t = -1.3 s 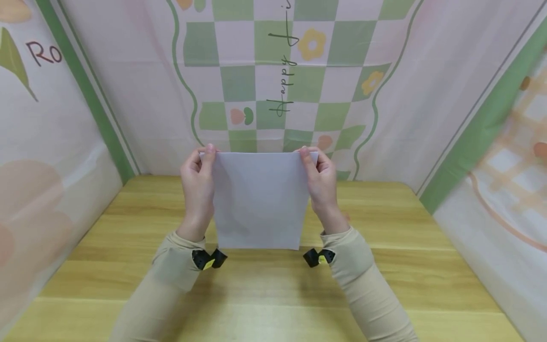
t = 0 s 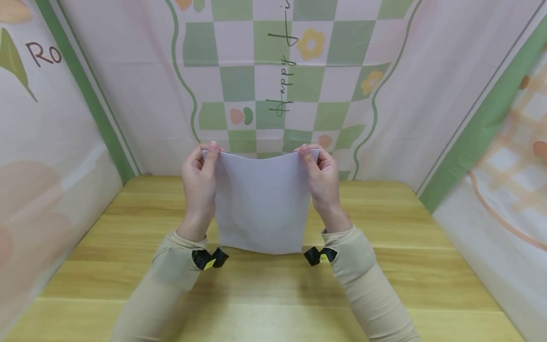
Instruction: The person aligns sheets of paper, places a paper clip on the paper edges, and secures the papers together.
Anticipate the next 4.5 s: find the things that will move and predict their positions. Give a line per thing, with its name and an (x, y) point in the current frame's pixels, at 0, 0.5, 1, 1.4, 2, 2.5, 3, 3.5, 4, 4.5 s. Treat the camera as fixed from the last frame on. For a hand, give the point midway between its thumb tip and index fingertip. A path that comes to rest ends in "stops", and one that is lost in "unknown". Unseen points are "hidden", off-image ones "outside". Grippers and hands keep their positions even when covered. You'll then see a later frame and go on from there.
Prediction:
left hand: (230, 148) (230, 153) (230, 152) (230, 151) (231, 154) (230, 155) (233, 156) (231, 158) (222, 158) (218, 158)
right hand: (311, 150) (314, 157) (315, 157) (315, 155) (314, 157) (314, 156) (312, 160) (314, 160) (312, 160) (315, 165)

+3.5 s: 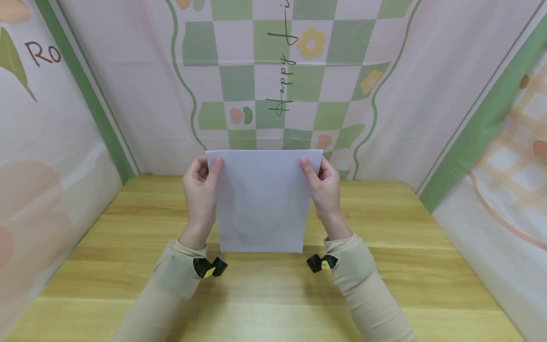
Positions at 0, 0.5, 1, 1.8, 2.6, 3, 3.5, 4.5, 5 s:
left hand: (231, 157) (221, 158) stops
right hand: (314, 160) (312, 159) (315, 165) (322, 181) (322, 191) (321, 196) (324, 198) (340, 200) (349, 201)

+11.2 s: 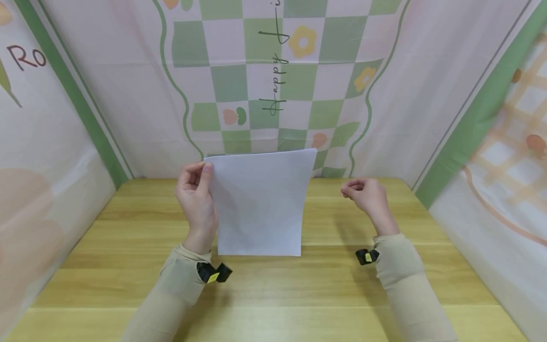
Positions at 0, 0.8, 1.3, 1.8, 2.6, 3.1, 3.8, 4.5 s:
red paper clip: (343, 195) (339, 184) (337, 181) (329, 177) (310, 172) (302, 169) (290, 163) (280, 155)
left hand: (221, 162) (221, 164) (221, 163) (222, 163) (224, 162) (228, 163) (230, 163) (233, 163)
right hand: (354, 187) (350, 176) (348, 172) (341, 169) (323, 166) (314, 163) (302, 157) (293, 150)

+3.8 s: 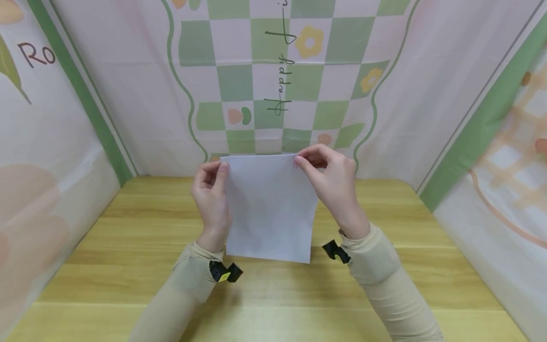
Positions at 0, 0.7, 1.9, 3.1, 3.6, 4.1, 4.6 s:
red paper clip: (296, 163) (285, 155) (264, 148) (256, 155) stops
left hand: (236, 163) (239, 163) (239, 164) (246, 166) stops
right hand: (308, 158) (298, 150) (278, 143) (269, 148) (266, 149) stops

